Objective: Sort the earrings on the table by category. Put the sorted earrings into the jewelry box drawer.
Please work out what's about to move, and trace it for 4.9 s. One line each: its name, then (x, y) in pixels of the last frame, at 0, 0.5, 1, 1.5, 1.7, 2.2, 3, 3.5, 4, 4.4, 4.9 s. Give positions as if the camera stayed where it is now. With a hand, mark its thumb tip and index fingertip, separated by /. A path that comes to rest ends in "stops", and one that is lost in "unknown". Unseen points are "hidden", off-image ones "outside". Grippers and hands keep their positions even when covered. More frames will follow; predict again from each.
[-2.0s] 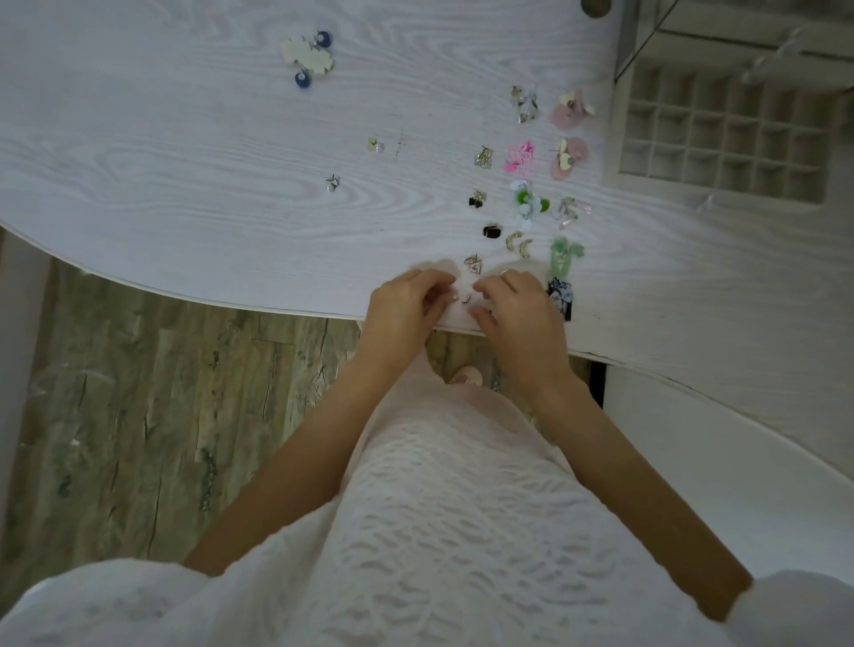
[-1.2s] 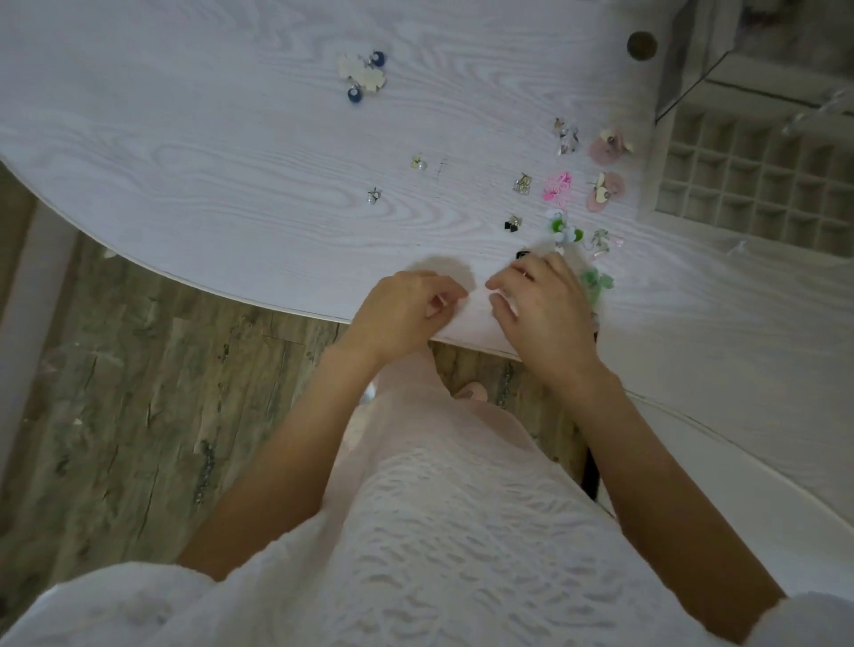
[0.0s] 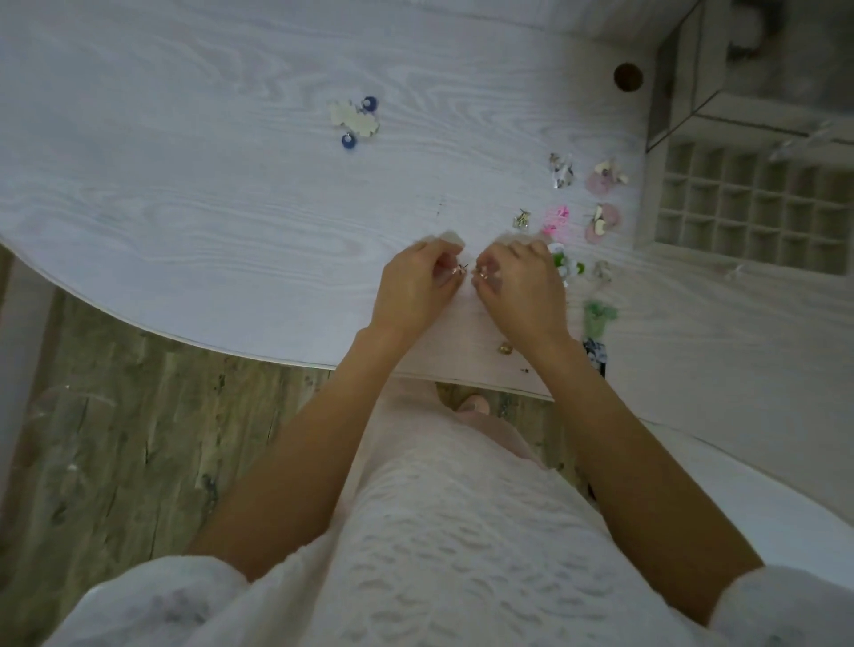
dusty pink petal earrings: (606, 177) (606, 177) (606, 177) (606, 177) (606, 177) (632, 177) (682, 222) (672, 221) (667, 229) stops
pink disc earrings with cream hearts: (602, 221) (602, 221) (602, 221) (602, 221) (602, 221) (602, 221) (602, 221) (602, 221) (602, 221) (598, 221) (620, 218)
left hand: (456, 275)/(458, 252) (467, 278)/(475, 266) (466, 274)/(467, 262) (567, 192)/(577, 189) (594, 181)/(595, 158) (606, 172)/(601, 164) (679, 215)/(677, 208) (666, 240)/(663, 232) (584, 220)/(616, 189) (597, 231)/(586, 199) (601, 215)/(587, 197)
right hand: (480, 272)/(484, 265) (492, 269)/(491, 271) (483, 269)/(488, 263) (640, 215)/(637, 208) (628, 172)/(635, 150) (674, 174)/(668, 156) (685, 233)/(686, 214) (686, 230)/(672, 236) (643, 249)/(639, 228) (633, 210)/(616, 210) (645, 217)/(646, 207)

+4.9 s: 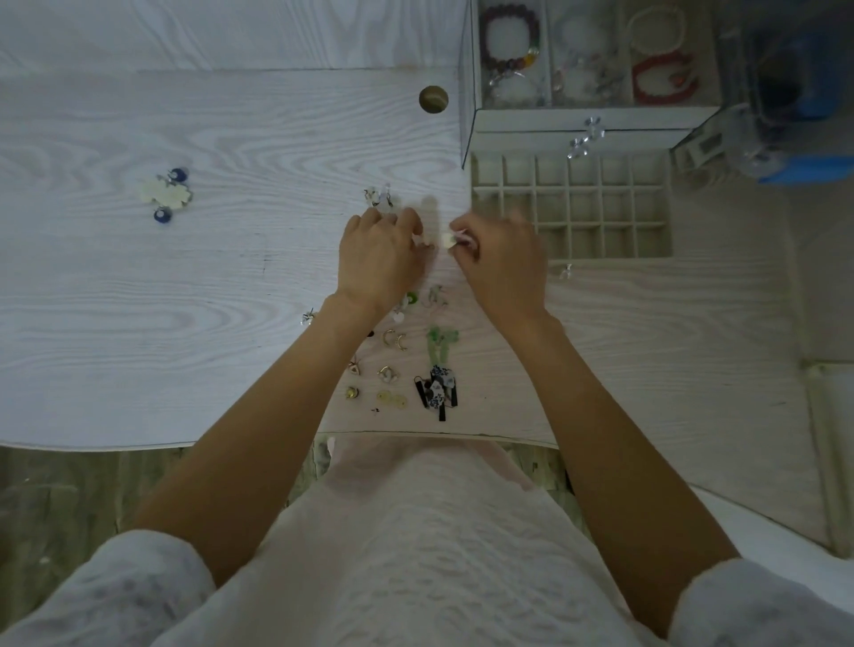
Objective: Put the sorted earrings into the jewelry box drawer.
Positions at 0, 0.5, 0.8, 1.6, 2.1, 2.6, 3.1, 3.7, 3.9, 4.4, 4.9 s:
pink disc earrings with cream hearts: (443, 240) (516, 239) (503, 237) (523, 240) stops
clear crystal earrings: (436, 296) (436, 296) (436, 296) (436, 296) (436, 296) (456, 291) (490, 278) (553, 234) (553, 244) stops
pale green dangling earrings: (440, 344) (440, 344) (440, 344) (440, 344) (440, 344) (440, 344) (440, 344) (440, 344) (440, 344) (440, 344) (460, 320)
left hand: (424, 241)/(410, 225) (442, 243)/(445, 229) (485, 230)/(488, 221) (500, 235)/(504, 233) (429, 303)/(427, 275) (434, 298)/(432, 295) (484, 276)/(484, 271) (533, 218)/(545, 209) (535, 222)/(547, 218) (432, 342)/(429, 316) (432, 314)/(434, 300)
right hand: (454, 239)/(455, 229) (522, 241)/(520, 230) (520, 249)/(520, 236) (547, 258)/(537, 247) (453, 309)/(448, 280) (453, 300)/(464, 287) (489, 282)/(492, 282) (562, 237)/(564, 234) (570, 245)/(566, 238) (475, 338)/(465, 311) (467, 329)/(469, 310)

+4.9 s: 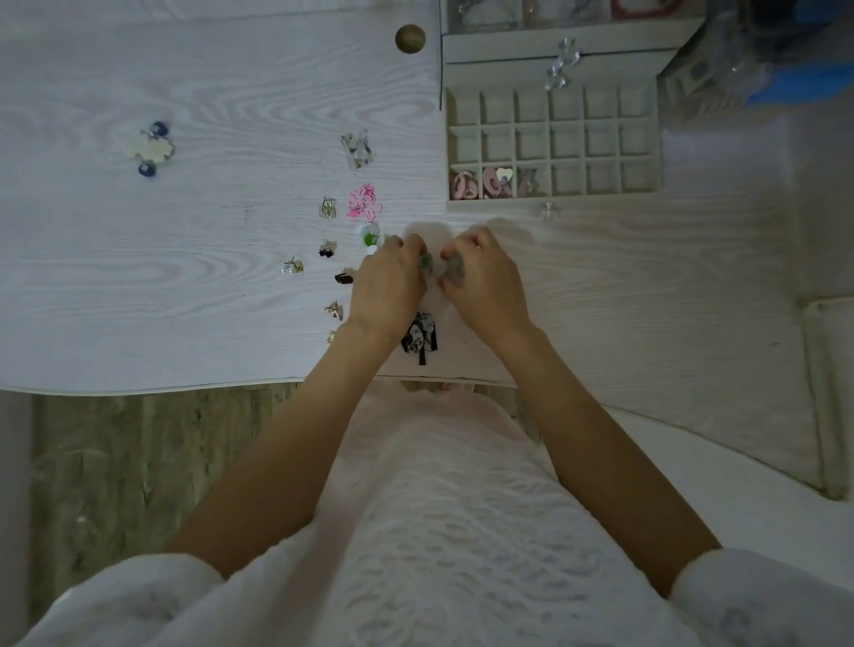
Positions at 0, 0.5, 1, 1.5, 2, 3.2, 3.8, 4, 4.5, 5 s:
pale green dangling earrings: (439, 265) (471, 260) (565, 175) (563, 180) (555, 177) (566, 180) stops
translucent lilac and silver earrings: (356, 148) (356, 148) (356, 148) (356, 148) (356, 148) (357, 141) (358, 156) (363, 140) (458, 101) (458, 108)
left hand: (410, 260)/(413, 247) (459, 261)/(458, 249) (553, 176)/(557, 163) (547, 165)/(559, 159) (540, 175)/(547, 167) (361, 162)/(348, 128) (353, 159)/(347, 143) (359, 152)/(352, 134) (448, 105)/(435, 79) (439, 107)/(437, 69)
right hand: (445, 274)/(448, 254) (474, 263)/(476, 249) (583, 178)/(589, 160) (583, 177)/(577, 159) (549, 169)/(561, 180) (361, 159)/(357, 112) (385, 155)/(378, 146) (376, 134)/(383, 130) (475, 99)/(482, 87) (490, 92)/(484, 92)

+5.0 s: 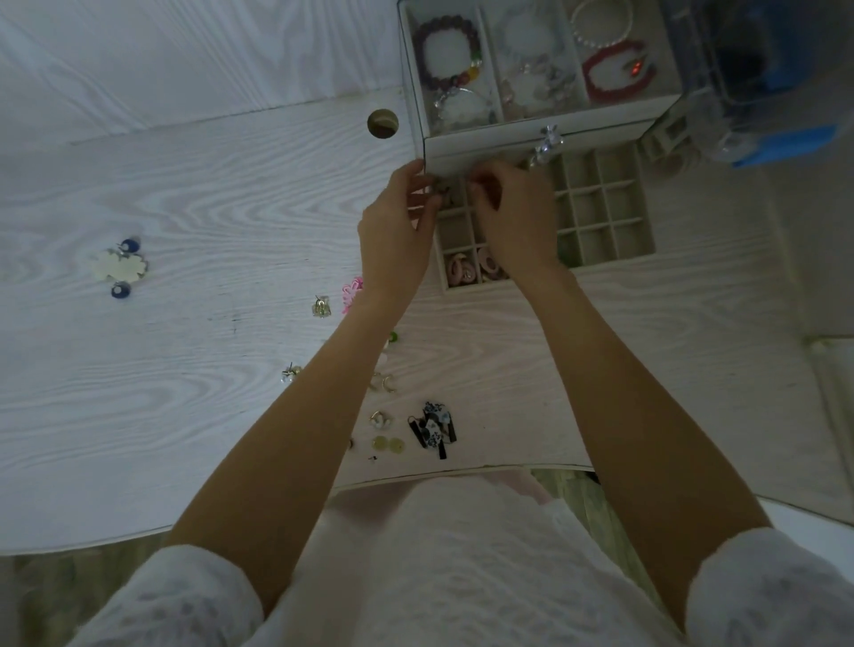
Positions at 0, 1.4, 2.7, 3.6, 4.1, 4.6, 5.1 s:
blue-white earrings with black tassels: (432, 427) (433, 416) (460, 227) stops
left hand: (427, 198)/(419, 162) (437, 447)/(417, 401) (432, 253)/(436, 259) (446, 237)/(431, 221) (437, 223)/(426, 219) (439, 242)/(434, 217) (356, 291)/(361, 273)
right hand: (477, 178)/(469, 177) (439, 434)/(422, 386) (486, 219)/(477, 204) (471, 229)/(463, 215) (458, 214)/(459, 212) (470, 217)/(472, 215) (458, 268)/(445, 258)

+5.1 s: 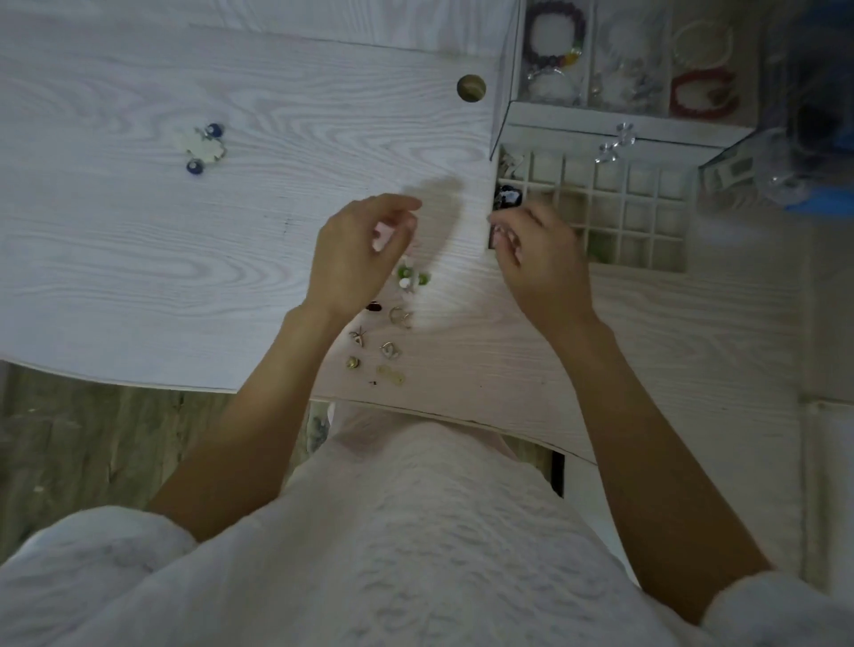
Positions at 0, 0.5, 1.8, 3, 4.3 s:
bright pink flower earrings: (399, 237) (401, 239) (410, 208) (534, 204) (533, 211)
left hand: (410, 217)/(418, 204) (381, 256)/(379, 233) (394, 191)/(393, 196) (512, 218)/(519, 197) (373, 386)/(369, 379)
right hand: (505, 227)/(495, 216) (420, 237)/(404, 217) (432, 225)/(432, 218) (554, 223)/(548, 196) (405, 369)/(404, 364)

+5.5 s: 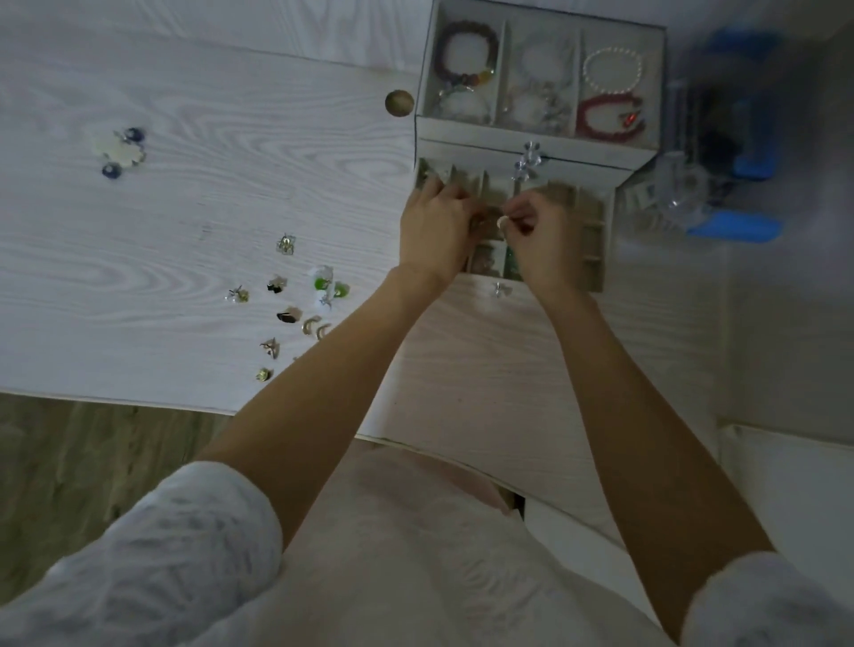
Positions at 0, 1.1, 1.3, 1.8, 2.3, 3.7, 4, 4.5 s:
round silver earrings: (303, 362) (303, 362) (304, 361) (316, 363) (319, 366) (522, 228) stops
green and white flower earrings: (328, 285) (328, 285) (328, 285) (328, 285) (328, 285) (328, 285) (325, 281) (344, 278)
left hand: (490, 224)/(485, 214) (264, 386)/(255, 359) (266, 380)/(261, 358) (286, 361)/(292, 361) (301, 366)/(309, 371) (313, 294)/(322, 280) (313, 284)/(316, 248) (319, 272)/(324, 259)
right hand: (505, 221)/(503, 212) (305, 372)/(298, 352) (305, 369)/(301, 353) (324, 367)/(318, 353) (323, 366)/(323, 357) (403, 300)/(392, 286) (321, 290)/(326, 265) (356, 294)/(352, 267)

